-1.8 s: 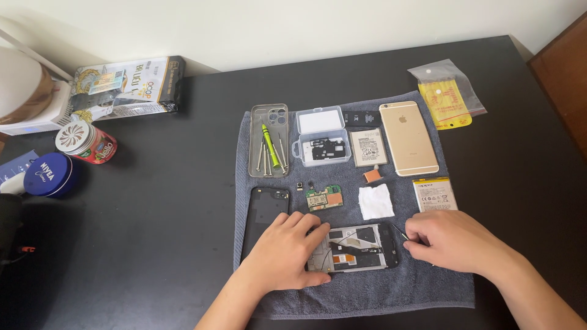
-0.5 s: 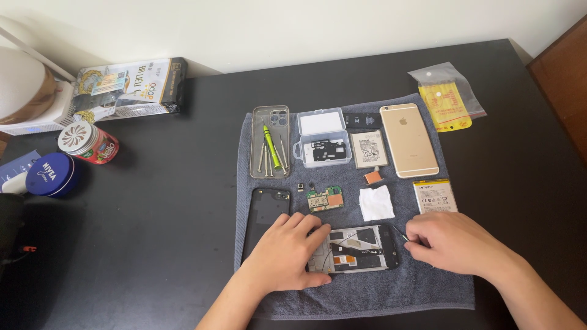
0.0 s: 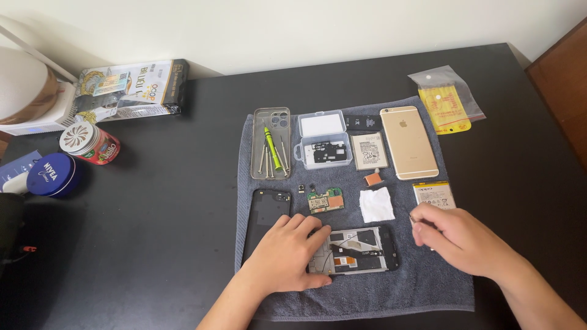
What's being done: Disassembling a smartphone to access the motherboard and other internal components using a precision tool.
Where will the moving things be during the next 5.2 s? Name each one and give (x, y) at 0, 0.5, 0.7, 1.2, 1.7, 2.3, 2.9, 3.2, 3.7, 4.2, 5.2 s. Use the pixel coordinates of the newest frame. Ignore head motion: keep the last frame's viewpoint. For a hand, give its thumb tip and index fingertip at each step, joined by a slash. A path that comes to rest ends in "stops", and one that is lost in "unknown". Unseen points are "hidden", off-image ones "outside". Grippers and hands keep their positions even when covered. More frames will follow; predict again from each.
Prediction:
thin metal precision tool: (415, 227) (404, 223) (408, 229) (401, 261) (396, 265) (387, 264) hidden hidden hidden hidden hidden
right hand: (417, 227)/(425, 240) (415, 227)/(400, 221) (415, 231)/(409, 235) (415, 254)/(415, 265) (407, 258)/(407, 270) (393, 263)/(386, 260) (393, 269)/(380, 261) (391, 270)/(386, 265) (393, 267)/(389, 266) stops

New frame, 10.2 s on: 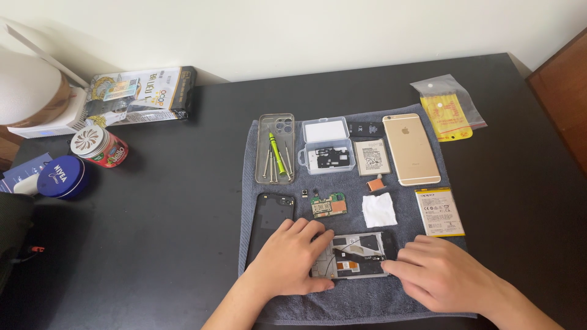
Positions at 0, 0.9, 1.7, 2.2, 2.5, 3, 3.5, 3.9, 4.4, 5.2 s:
right hand: (399, 271)/(387, 269) (395, 270)/(388, 266) (400, 270)/(382, 266) (394, 269)/(389, 266) (397, 270)/(385, 265) (400, 270)/(384, 267) (395, 269)/(382, 264) (397, 270)/(385, 264) (401, 270)/(384, 267) (426, 246)/(433, 249)

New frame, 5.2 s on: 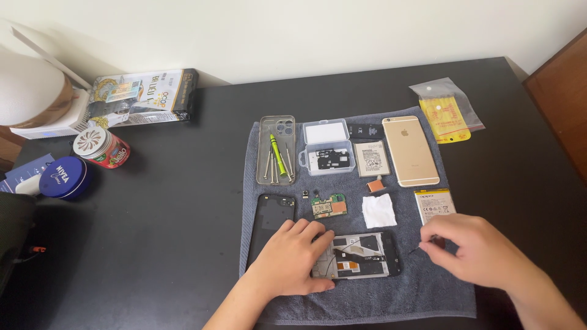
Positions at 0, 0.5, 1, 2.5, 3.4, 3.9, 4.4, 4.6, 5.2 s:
thin metal precision tool: (422, 245) (409, 242) hidden hidden hidden hidden hidden hidden hidden
right hand: (425, 247)/(432, 250) (412, 248)/(419, 251) (385, 265)/(386, 264) (379, 254)/(380, 257) (374, 255)/(378, 258) (372, 252)/(380, 258) (374, 253)/(379, 259) (371, 252)/(379, 257) (376, 248)/(377, 251)

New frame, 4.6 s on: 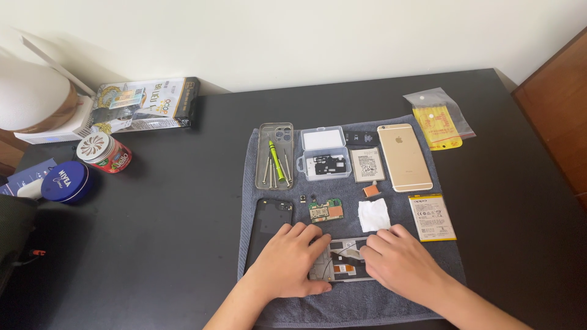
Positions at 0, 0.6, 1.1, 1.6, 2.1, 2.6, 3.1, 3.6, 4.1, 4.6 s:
right hand: (367, 255)/(375, 260) (372, 251)/(373, 254) (380, 216)/(384, 223) (331, 158)/(327, 157) (315, 159)/(314, 164) (348, 215)/(347, 217) (390, 246)/(390, 238) (400, 241)/(405, 240) (410, 252)/(404, 245) (393, 275)/(382, 240)

